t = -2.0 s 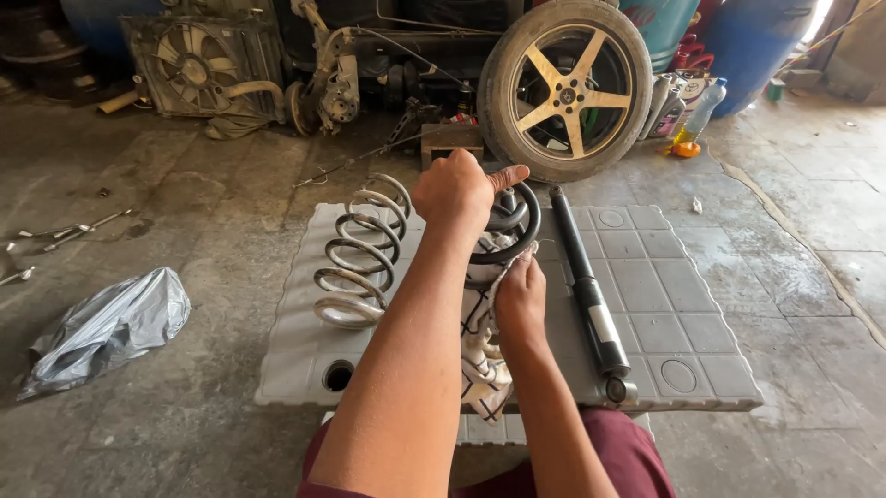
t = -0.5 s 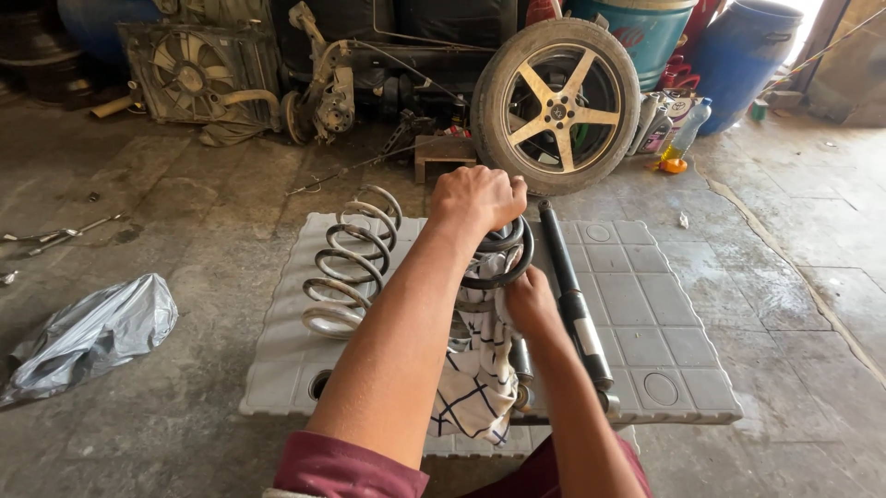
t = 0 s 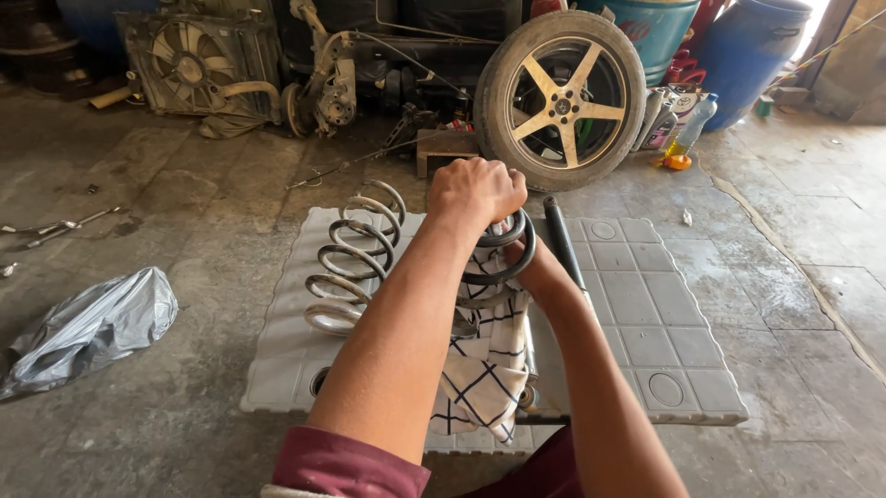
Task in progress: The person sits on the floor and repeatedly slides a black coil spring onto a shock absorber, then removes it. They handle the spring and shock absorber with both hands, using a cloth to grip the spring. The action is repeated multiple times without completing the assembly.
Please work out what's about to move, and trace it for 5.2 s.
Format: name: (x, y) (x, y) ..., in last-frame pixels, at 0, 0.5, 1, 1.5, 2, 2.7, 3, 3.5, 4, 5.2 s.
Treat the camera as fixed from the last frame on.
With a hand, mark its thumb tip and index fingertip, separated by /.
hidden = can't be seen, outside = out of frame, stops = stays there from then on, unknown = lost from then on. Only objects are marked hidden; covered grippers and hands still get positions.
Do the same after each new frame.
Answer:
left hand: (513, 179)/(490, 192) (515, 179)/(494, 194) (509, 171)/(484, 189) (499, 169)/(485, 186) (502, 170)/(486, 184) (510, 174)/(491, 188) (503, 170)/(487, 186) (506, 174)/(488, 189) (501, 172)/(485, 186) (497, 169)/(481, 186)
right hand: (502, 223)/(498, 248) (504, 262)/(514, 265) (500, 236)/(509, 246) (499, 235)/(488, 261) (494, 237)/(499, 239) (497, 239)/(501, 257) (498, 230)/(496, 254) (508, 247)/(499, 274) (487, 231)/(484, 255) (498, 248)/(495, 271)

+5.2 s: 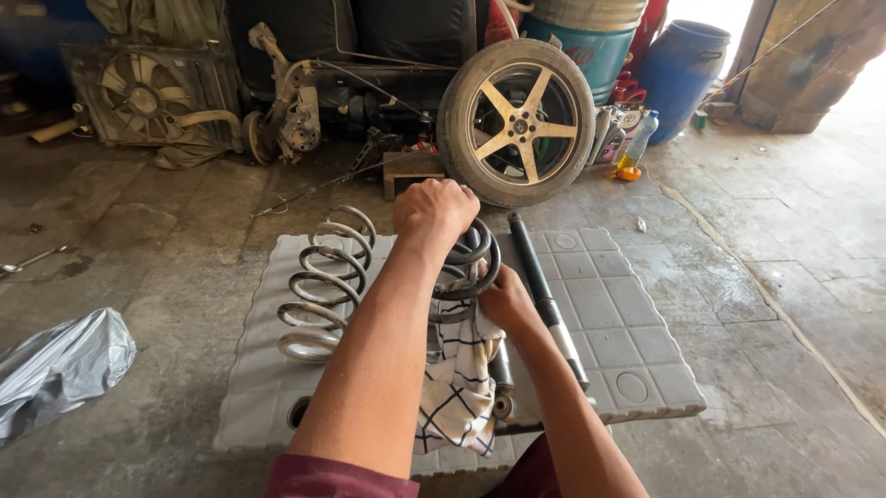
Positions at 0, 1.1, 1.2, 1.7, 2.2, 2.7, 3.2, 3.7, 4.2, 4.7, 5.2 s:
left hand: (461, 188)/(448, 204) (461, 192)/(448, 209) (462, 192)/(447, 208) (451, 191)/(441, 207) (457, 191)/(445, 206) (449, 191)/(439, 210) (458, 192)/(445, 207) (451, 194)/(441, 211) (453, 189)/(439, 207) (448, 189)/(436, 208) (439, 188)/(432, 207)
right hand: (467, 262)/(466, 284) (470, 268)/(475, 278) (470, 265)/(476, 273) (468, 257)/(470, 281) (473, 265)/(477, 272) (471, 259)/(463, 285) (456, 244)/(457, 263) (475, 281)/(467, 301) (455, 245)/(455, 271) (464, 259)/(460, 284) (464, 252)/(464, 272)

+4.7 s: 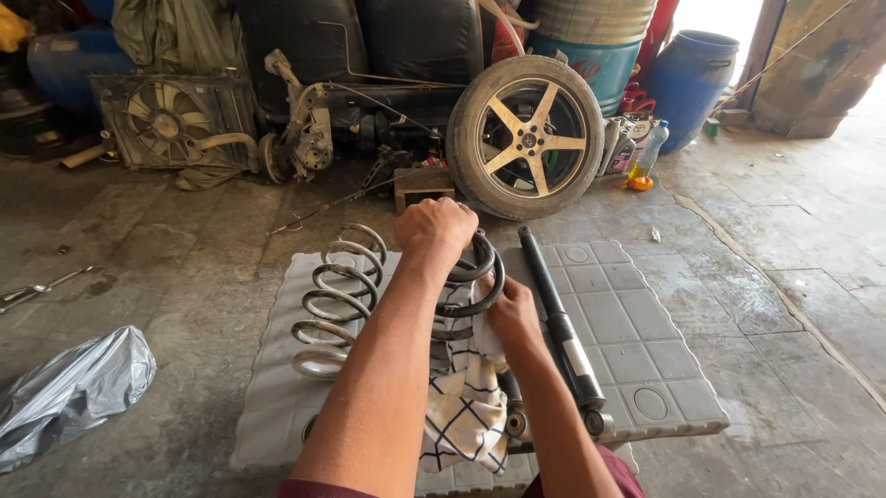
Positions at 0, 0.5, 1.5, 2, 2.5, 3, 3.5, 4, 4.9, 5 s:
black coil spring: (460, 310) (457, 309) (458, 310) (456, 309) (455, 311) (459, 310) (447, 303) (445, 311) stops
left hand: (459, 208)/(448, 227) (450, 207)/(443, 225) (454, 208)/(444, 230) (456, 204)/(442, 224) (454, 207)/(441, 226) (455, 212)/(444, 225) (520, 217)/(491, 235) (498, 230)/(479, 253) (487, 222)/(466, 240) (477, 220)/(458, 234)
right hand: (476, 276)/(473, 301) (476, 269)/(476, 288) (486, 298)/(469, 305) (464, 265)/(466, 292) (491, 300)/(471, 311) (465, 270)/(469, 298) (452, 266)/(455, 290) (457, 266)/(458, 289) (452, 262)/(455, 287) (448, 263)/(451, 286)

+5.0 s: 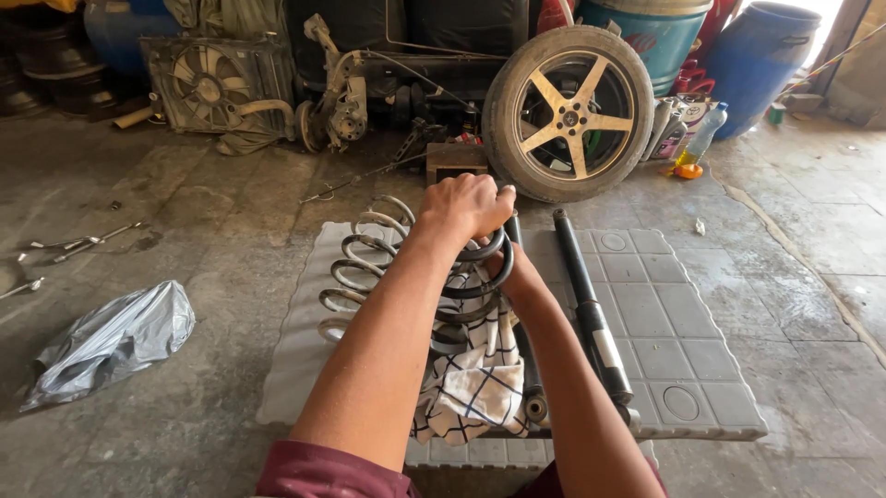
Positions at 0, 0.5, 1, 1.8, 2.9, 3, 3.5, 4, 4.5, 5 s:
left hand: (509, 195)/(488, 210) (511, 193)/(486, 207) (512, 194)/(490, 206) (492, 189)/(473, 202) (490, 188)/(474, 200) (490, 188)/(475, 200) (476, 182)/(462, 199) (456, 175)/(444, 207) (524, 215)/(503, 225) (497, 181)/(476, 206)
right hand: (475, 238)/(476, 263) (494, 259)/(488, 292) (485, 221)/(481, 253) (497, 274)/(482, 294) (474, 288)/(485, 293) (475, 273)/(492, 285) (478, 255)/(484, 283) (471, 271)/(469, 302) (480, 218)/(486, 249) (478, 242)/(481, 270)

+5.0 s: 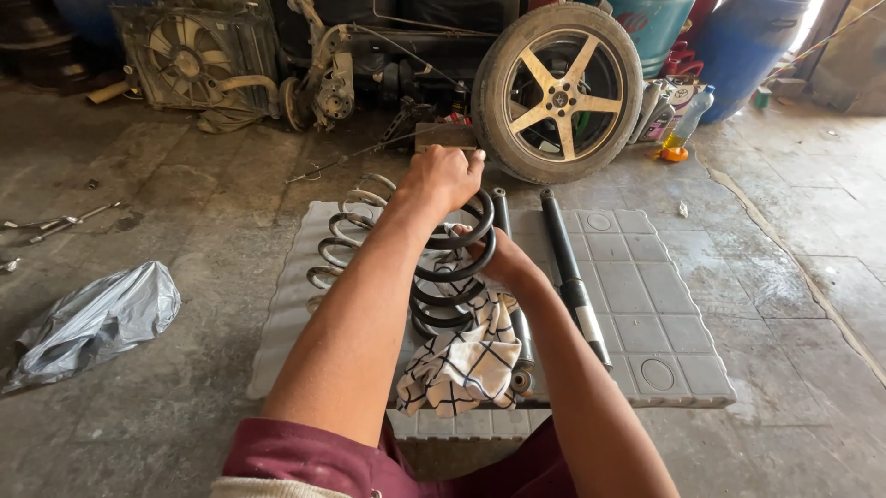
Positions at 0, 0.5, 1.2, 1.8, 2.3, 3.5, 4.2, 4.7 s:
white checkered cloth: (467, 354) (451, 365) (466, 352) (460, 353) (435, 361) (449, 358) (462, 357) (463, 351)
left hand: (484, 158)/(463, 183) (462, 152)/(449, 177) (483, 159)/(463, 185) (471, 150)/(450, 182) (463, 148)/(446, 181) (461, 156)/(443, 179) (480, 153)/(453, 192) (460, 195)/(460, 192)
right hand: (465, 219)/(468, 247) (476, 245)/(469, 258) (482, 233)/(479, 250) (455, 221)/(458, 245) (487, 272)/(472, 287) (480, 249)/(467, 274) (478, 247)/(469, 264) (459, 219)/(466, 243)

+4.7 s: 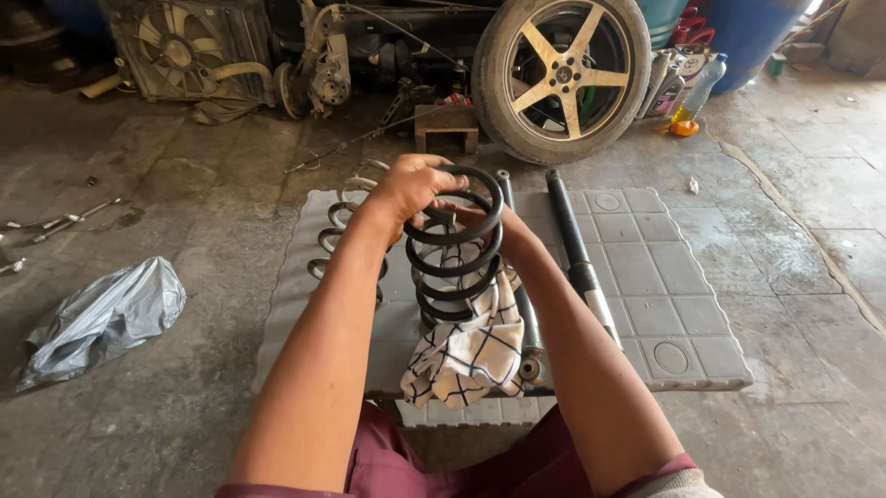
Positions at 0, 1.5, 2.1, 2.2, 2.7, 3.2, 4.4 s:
black coil spring: (454, 249) (471, 248) stops
left hand: (461, 181)/(462, 177) (466, 189)/(467, 201) (466, 195)/(465, 199) (463, 193)/(465, 199) (472, 207)/(473, 205) (477, 189)/(477, 196) (461, 208)/(466, 210)
right hand: (462, 206)/(469, 231) (496, 215)/(496, 245) (506, 249)/(494, 265) (503, 252)/(492, 270) (484, 237)/(488, 260) (480, 225)/(487, 252) (501, 208)/(505, 229)

